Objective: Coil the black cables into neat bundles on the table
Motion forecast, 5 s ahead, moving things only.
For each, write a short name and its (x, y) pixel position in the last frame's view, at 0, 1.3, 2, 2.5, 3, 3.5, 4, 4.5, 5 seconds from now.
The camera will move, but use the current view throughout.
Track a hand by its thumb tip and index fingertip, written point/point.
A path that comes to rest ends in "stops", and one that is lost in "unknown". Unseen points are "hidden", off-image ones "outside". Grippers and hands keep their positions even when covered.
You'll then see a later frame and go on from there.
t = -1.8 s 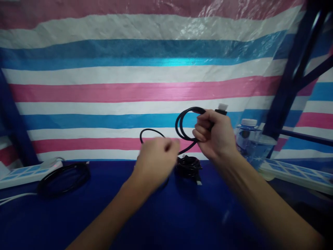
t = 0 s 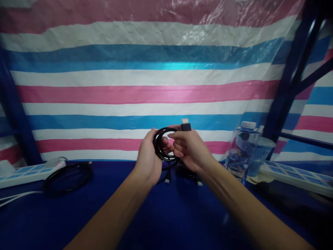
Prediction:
black HDMI cable: (166, 144) (173, 139) (167, 151) (176, 136) (166, 156) (162, 151) (170, 137) (168, 159) (163, 162)
left hand: (155, 129)/(160, 134) (164, 122)/(172, 135) (160, 130)/(158, 144) (159, 131)/(164, 152) (165, 157)/(163, 149) (161, 145)/(158, 138) (154, 125)/(161, 137) (162, 135)/(162, 145) (162, 139)/(163, 145)
right hand: (169, 136)/(170, 127) (181, 129)/(179, 116) (163, 143)/(160, 143) (183, 124)/(183, 113) (167, 146)/(162, 137) (161, 140)/(160, 129) (178, 133)/(177, 115) (162, 160)/(160, 161) (165, 150)/(156, 136)

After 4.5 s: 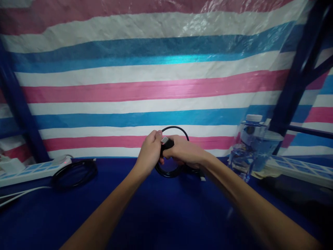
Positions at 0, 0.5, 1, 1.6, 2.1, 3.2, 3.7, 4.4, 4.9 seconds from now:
black HDMI cable: (170, 154) (165, 158) (179, 132) (167, 146) (164, 135) (169, 145) (158, 135) (159, 132) (155, 138)
left hand: (163, 131)/(163, 141) (164, 134)/(165, 140) (156, 129)/(159, 131) (172, 129)/(168, 138) (154, 118)/(155, 133) (170, 122)/(168, 132) (149, 118)/(146, 130) (151, 111)/(145, 125) (146, 116)/(143, 128)
right hand: (164, 156)/(162, 156) (167, 145)/(157, 132) (183, 124)/(184, 122) (172, 137)/(170, 140) (165, 131)/(170, 133) (167, 122)/(167, 130) (167, 125)/(170, 126) (168, 129)/(158, 128) (152, 145)/(162, 118)

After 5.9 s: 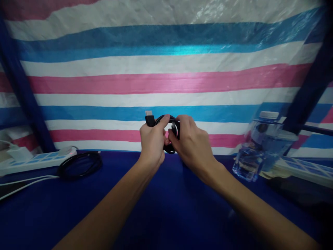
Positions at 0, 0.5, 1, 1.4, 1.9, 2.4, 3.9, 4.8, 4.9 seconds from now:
black HDMI cable: (170, 132) (169, 130) (169, 139) (171, 141) (175, 147) (169, 140) (167, 135) (192, 193) (194, 193)
left hand: (171, 115)/(165, 126) (176, 119)/(171, 123) (170, 121)/(164, 127) (174, 125)/(169, 129) (184, 137)/(183, 133) (171, 131)/(168, 125) (158, 117)/(153, 130) (171, 165)/(179, 162) (171, 164)/(182, 161)
right hand: (176, 129)/(175, 127) (174, 130)/(180, 135) (176, 131)/(180, 136) (173, 136)/(170, 126) (181, 138)/(181, 141) (168, 135)/(166, 125) (175, 149)/(170, 151) (195, 181)/(184, 173) (196, 182)/(186, 175)

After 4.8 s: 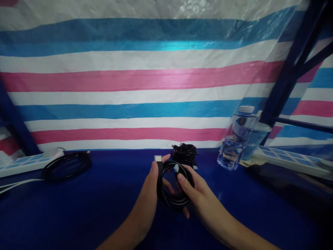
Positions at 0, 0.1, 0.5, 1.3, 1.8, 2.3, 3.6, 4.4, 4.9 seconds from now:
black HDMI cable: (175, 184) (176, 183) (178, 190) (172, 194) (170, 187) (174, 189) (183, 149) (187, 145) (187, 145)
left hand: (155, 159)/(166, 156) (156, 158)/(169, 155) (173, 171)/(179, 167) (172, 185)/(172, 170) (164, 175)/(166, 169) (166, 177)/(165, 169) (177, 136)/(176, 137) (178, 136)/(180, 138) (82, 174)/(78, 177)
right hand: (177, 172)/(169, 166) (178, 173)/(171, 168) (177, 177)/(171, 170) (173, 177)/(166, 173) (171, 178)/(166, 170) (178, 186)/(173, 173) (185, 141)/(185, 143) (199, 132)/(198, 132) (177, 208)/(166, 207)

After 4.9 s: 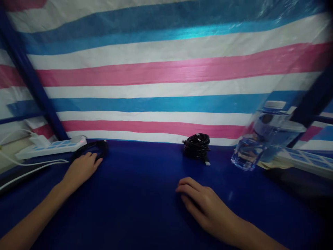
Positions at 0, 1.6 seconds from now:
black HDMI cable: (89, 153) (157, 173)
right hand: (185, 199)/(174, 196) (185, 167)/(186, 169)

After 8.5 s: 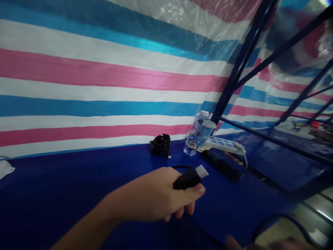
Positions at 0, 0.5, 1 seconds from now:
black HDMI cable: (190, 201) (151, 209) (124, 147)
left hand: (204, 188)/(191, 219) (140, 142)/(126, 168) (106, 114)/(91, 141)

